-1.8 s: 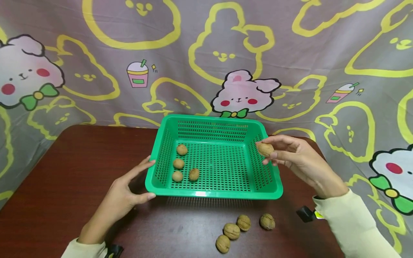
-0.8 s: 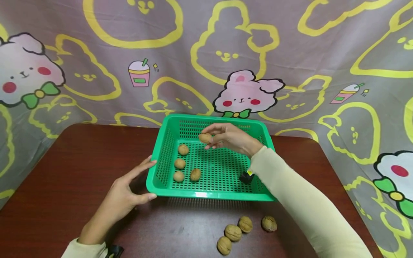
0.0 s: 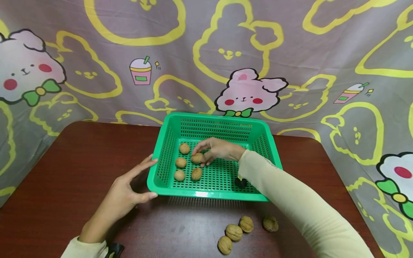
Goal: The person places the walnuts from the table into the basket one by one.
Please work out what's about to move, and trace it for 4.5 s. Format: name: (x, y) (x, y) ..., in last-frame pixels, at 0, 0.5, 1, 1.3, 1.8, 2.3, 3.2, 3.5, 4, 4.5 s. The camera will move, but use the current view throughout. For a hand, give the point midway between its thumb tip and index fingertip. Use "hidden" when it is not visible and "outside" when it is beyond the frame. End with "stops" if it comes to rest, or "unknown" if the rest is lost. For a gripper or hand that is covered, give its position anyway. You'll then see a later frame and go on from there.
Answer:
dark brown walnut: (270, 224) (270, 224) (270, 224) (270, 224) (270, 224) (270, 224) (271, 224) (270, 225) (267, 225) (251, 193)
right hand: (196, 158) (196, 158) (215, 141) (240, 146) (281, 179) (293, 221) (269, 225) (268, 226) (265, 226) (249, 195)

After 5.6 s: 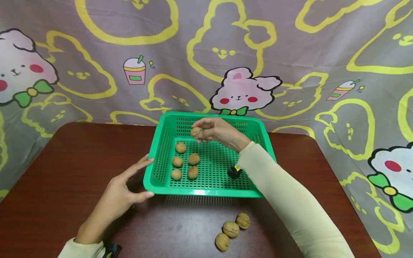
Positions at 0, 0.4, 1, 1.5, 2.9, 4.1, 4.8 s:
dark brown walnut: (197, 133) (192, 142) (193, 144) stops
right hand: (195, 132) (191, 141) (192, 144) (192, 144) (227, 153) (244, 219) (244, 222)

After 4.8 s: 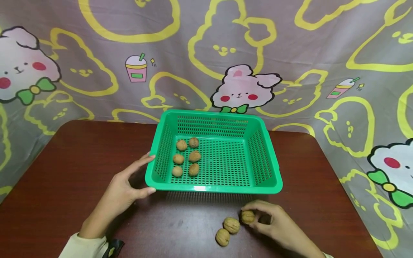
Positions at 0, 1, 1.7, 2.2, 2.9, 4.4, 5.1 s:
brown walnut: (247, 216) (240, 149) (212, 138) (209, 155) (209, 168) stops
right hand: (245, 218) (240, 149) (211, 137) (207, 154) (207, 167) (224, 153) (244, 221)

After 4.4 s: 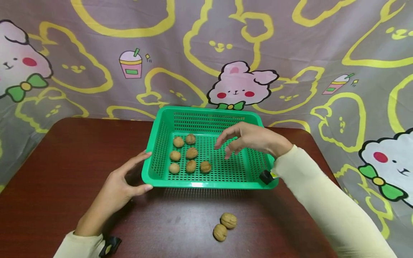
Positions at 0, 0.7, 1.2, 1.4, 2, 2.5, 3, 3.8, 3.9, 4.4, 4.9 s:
ridged tan walnut: (228, 221) (228, 221) (228, 220) (228, 220) (230, 217) (236, 215) (229, 164) (211, 132) (209, 133) (207, 149) (207, 151)
right hand: (221, 150) (240, 218) (232, 221) (229, 222) (230, 219) (238, 214) (230, 162) (210, 128) (209, 130) (206, 146) (205, 149)

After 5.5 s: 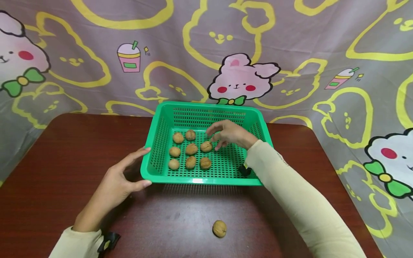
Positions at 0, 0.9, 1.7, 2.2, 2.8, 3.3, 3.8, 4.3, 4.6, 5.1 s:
tan walnut: (219, 229) (219, 229) (219, 229) (219, 226) (220, 213) (221, 157) (208, 122) (208, 127) (206, 132) (206, 133)
right hand: (208, 136) (230, 164) (222, 224) (215, 231) (217, 217) (218, 158) (206, 119) (206, 124) (204, 129) (203, 131)

